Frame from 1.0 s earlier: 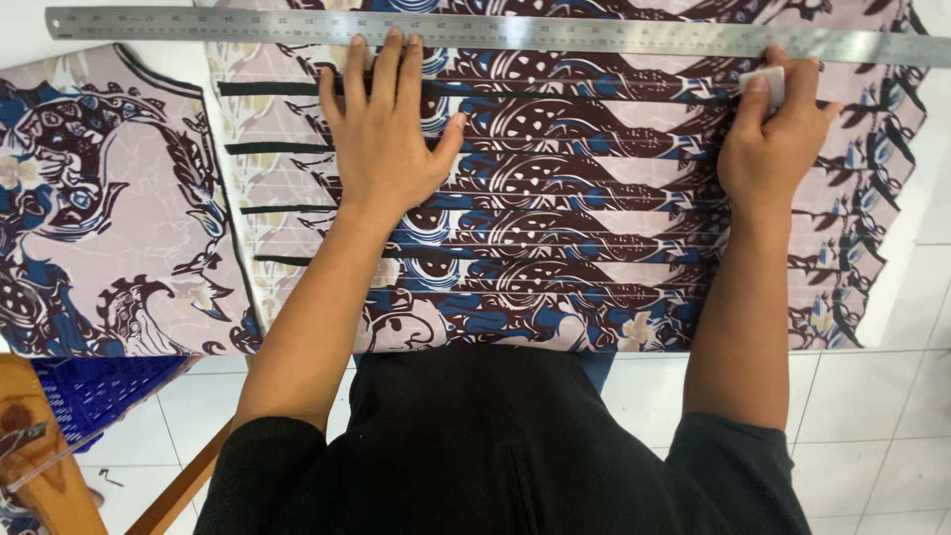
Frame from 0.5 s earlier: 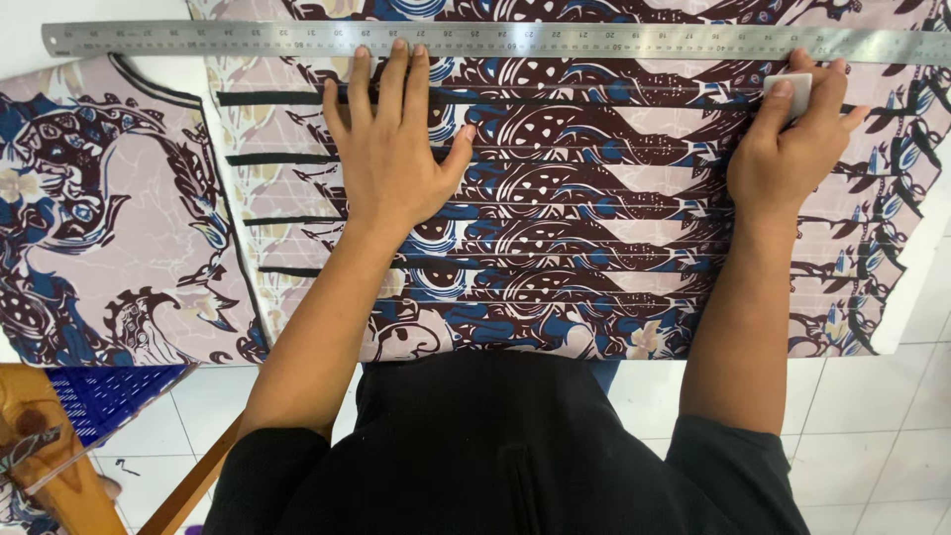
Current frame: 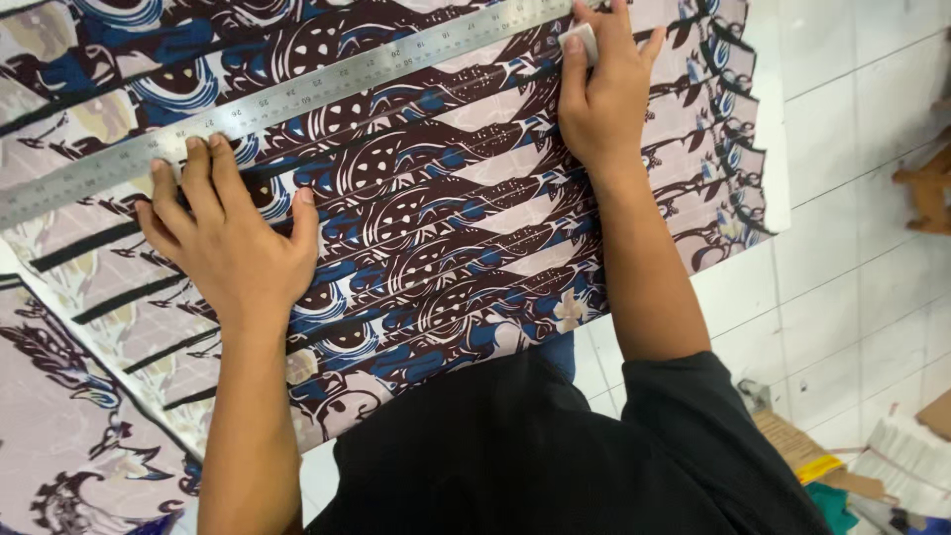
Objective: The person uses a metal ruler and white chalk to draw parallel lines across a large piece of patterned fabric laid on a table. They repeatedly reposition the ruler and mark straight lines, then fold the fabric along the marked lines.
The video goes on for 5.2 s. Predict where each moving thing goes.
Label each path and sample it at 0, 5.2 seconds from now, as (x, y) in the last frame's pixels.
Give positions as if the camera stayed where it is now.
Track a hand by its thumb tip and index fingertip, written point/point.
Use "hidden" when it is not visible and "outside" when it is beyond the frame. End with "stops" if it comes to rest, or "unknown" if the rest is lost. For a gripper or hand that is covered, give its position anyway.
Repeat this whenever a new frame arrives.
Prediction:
long metal ruler: (334, 82) (262, 86)
left hand: (298, 190)/(220, 147) (288, 175)/(222, 105)
right hand: (576, 40)/(575, 18) (238, 51)/(248, 34)

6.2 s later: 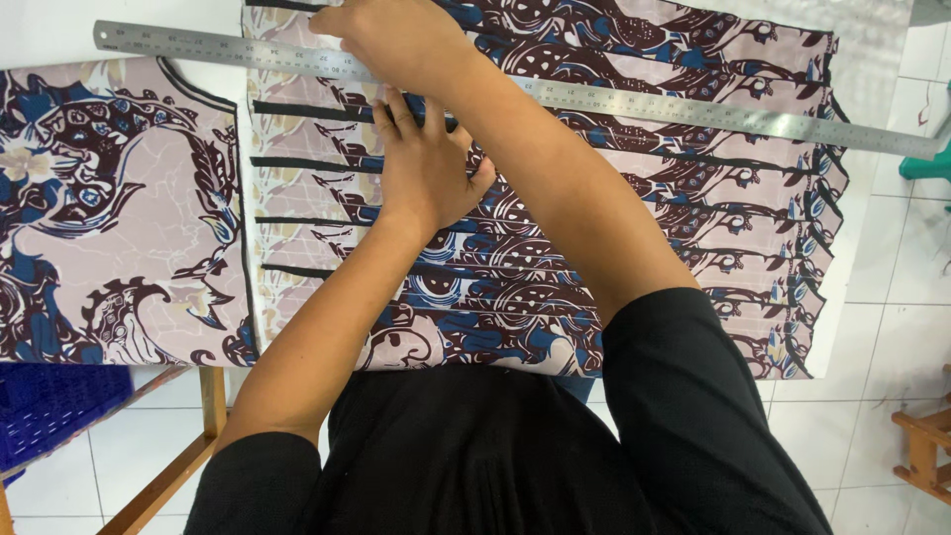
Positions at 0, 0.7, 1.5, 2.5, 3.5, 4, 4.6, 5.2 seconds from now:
long metal ruler: (535, 92) (541, 91) (577, 96) (527, 83) (535, 81) (480, 77) (508, 96) (554, 106)
white tailor's chalk: hidden hidden hidden (574, 70) (324, 25) (213, 2) (708, 149) (708, 180)
left hand: (489, 159)/(467, 105) (502, 157)/(497, 90) (505, 158)/(500, 91) (497, 153)/(488, 81) (499, 149)/(475, 84) (482, 155)/(453, 83) (493, 148)/(458, 93) (487, 143)/(466, 106)
right hand: (348, 38)/(320, 19) (537, 81)/(518, 58) (808, 106)/(787, 92) (587, 78)/(587, 43) (342, 32)/(314, 9) (230, 9)/outside (709, 153)/(715, 153) (717, 187)/(713, 172)

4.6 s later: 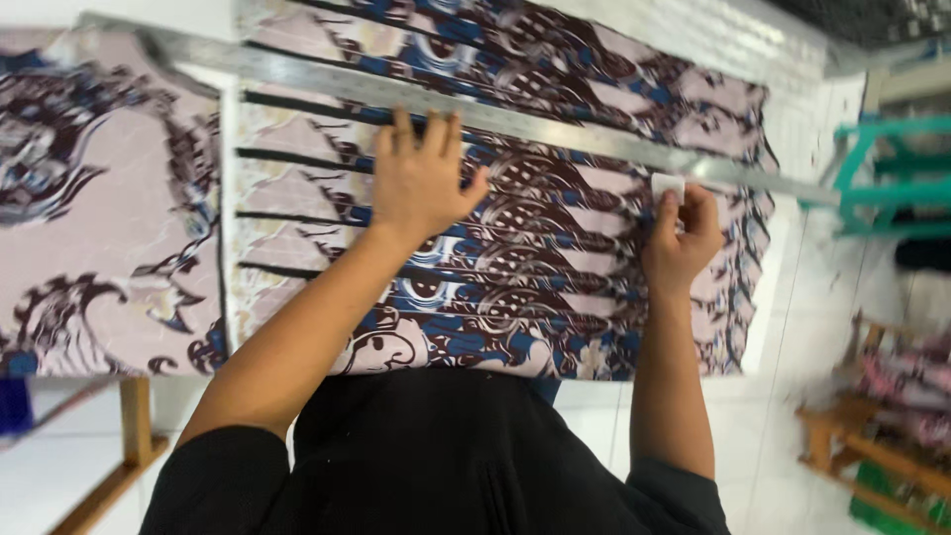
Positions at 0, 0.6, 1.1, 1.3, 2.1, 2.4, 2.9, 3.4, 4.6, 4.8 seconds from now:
long metal ruler: (498, 120) (537, 135) (539, 128) (542, 126) (540, 87) (531, 71) (500, 70) (502, 67) (513, 61) (518, 61)
white tailor's chalk: (667, 187) (664, 214) (699, 185) (696, 179) (712, 128) (709, 106) (687, 104) stops
left hand: (480, 168)/(450, 113) (474, 163)/(456, 125) (470, 156)/(456, 113) (472, 152)/(458, 110) (482, 119)/(457, 60) (489, 102)/(453, 38) (484, 120)/(446, 51) (484, 121)/(445, 51) (490, 117)/(448, 43) (494, 116)/(452, 42)
right hand: (668, 191)/(673, 191) (671, 221)/(668, 208) (655, 199)/(702, 178) (650, 197)/(701, 173) (675, 137)/(717, 121) (683, 120)/(727, 106) (650, 133)/(693, 106) (640, 125)/(685, 101) stops

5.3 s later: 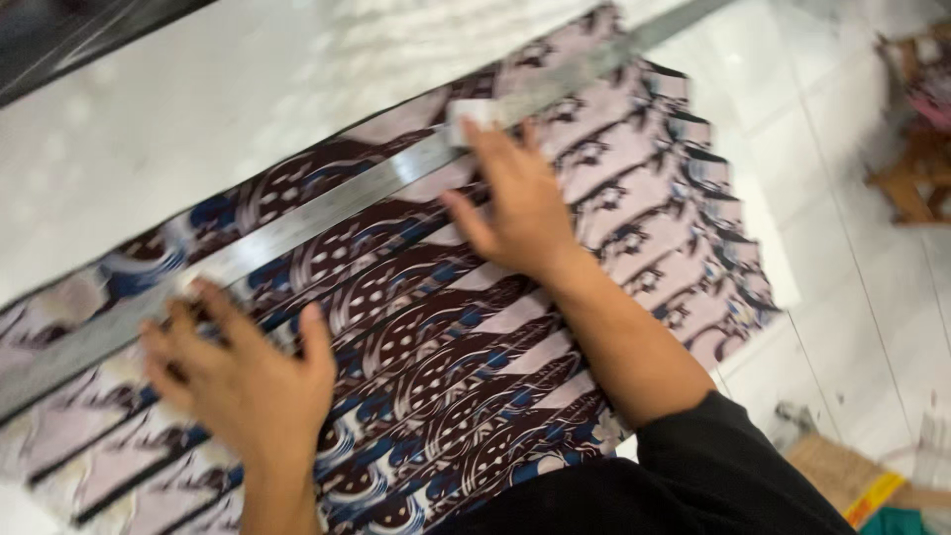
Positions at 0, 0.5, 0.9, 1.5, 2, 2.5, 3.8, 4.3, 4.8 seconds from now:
long metal ruler: (305, 223) (346, 224) (359, 213) (356, 218) (360, 229) (347, 228) (312, 250) (292, 269) (212, 302)
white tailor's chalk: (473, 120) (479, 128) (479, 117) (491, 114) (488, 116) hidden (544, 66) (402, 153) (193, 268)
left hand: (309, 311)/(202, 290) (329, 319)/(228, 297) (330, 312)/(230, 290) (330, 307)/(230, 285) (338, 299)/(274, 253) (336, 306)/(268, 260) (328, 314)/(253, 270) (319, 315)/(241, 276) (305, 316)/(173, 311)
right hand: (451, 196)/(473, 119) (451, 213)/(473, 124) (448, 228)/(478, 118) (459, 226)/(492, 113) (450, 226)/(483, 115) (575, 20)/(579, 7) (557, 63)/(548, 47) (416, 147)/(398, 140) (220, 261)/(180, 262)

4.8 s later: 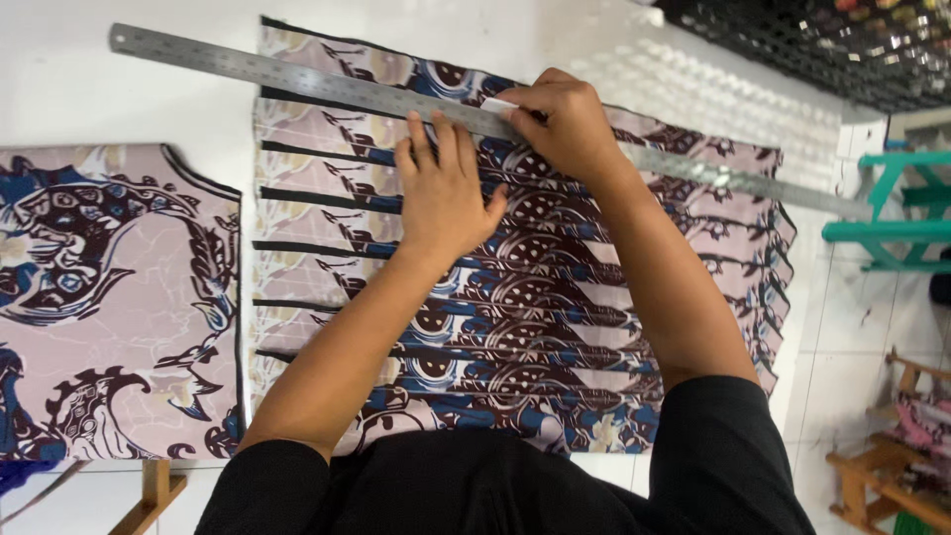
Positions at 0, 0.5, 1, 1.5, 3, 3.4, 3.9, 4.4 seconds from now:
long metal ruler: (498, 126) (492, 119) (474, 119) (485, 121) (554, 55) (470, 42) hidden hidden
white tailor's chalk: (499, 107) (346, 59) (207, 7) (628, 179) (670, 224) (663, 220) (654, 207) (659, 197)
pleated batik fabric: (513, 267) (513, 267) (513, 267) (513, 267) (525, 242) (520, 247) (519, 262) (524, 236)
left hand: (503, 188)/(454, 122) (490, 186)/(446, 121) (479, 179)/(457, 125) (497, 179)/(454, 119) (529, 53)/(453, 13) (482, 191)/(445, 125) (472, 220)/(435, 156) (470, 236)/(426, 176)
right hand: (512, 116)/(501, 97) (362, 67)/(348, 49) (219, 13)/outside (622, 176)/(627, 172) (670, 226)/(675, 224) (662, 222)/(666, 221) (657, 207)/(658, 210) (661, 196)/(662, 200)

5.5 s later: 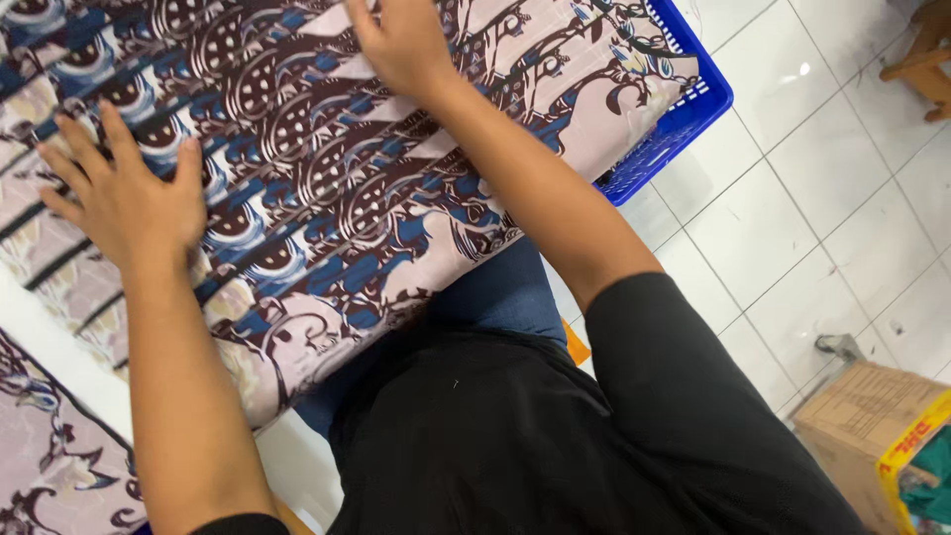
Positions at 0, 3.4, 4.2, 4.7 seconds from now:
white tailor's chalk: hidden (355, 99) (313, 23) outside
pleated batik fabric: (312, 134) (247, 100) stops
flat batik bodice piece: (52, 453) (88, 475) (0, 474) (15, 498)
left hand: (194, 145)/(98, 103) outside outside outside
right hand: (344, 10)/(356, 6) (354, 101)/(344, 89) (326, 35)/(323, 25) outside

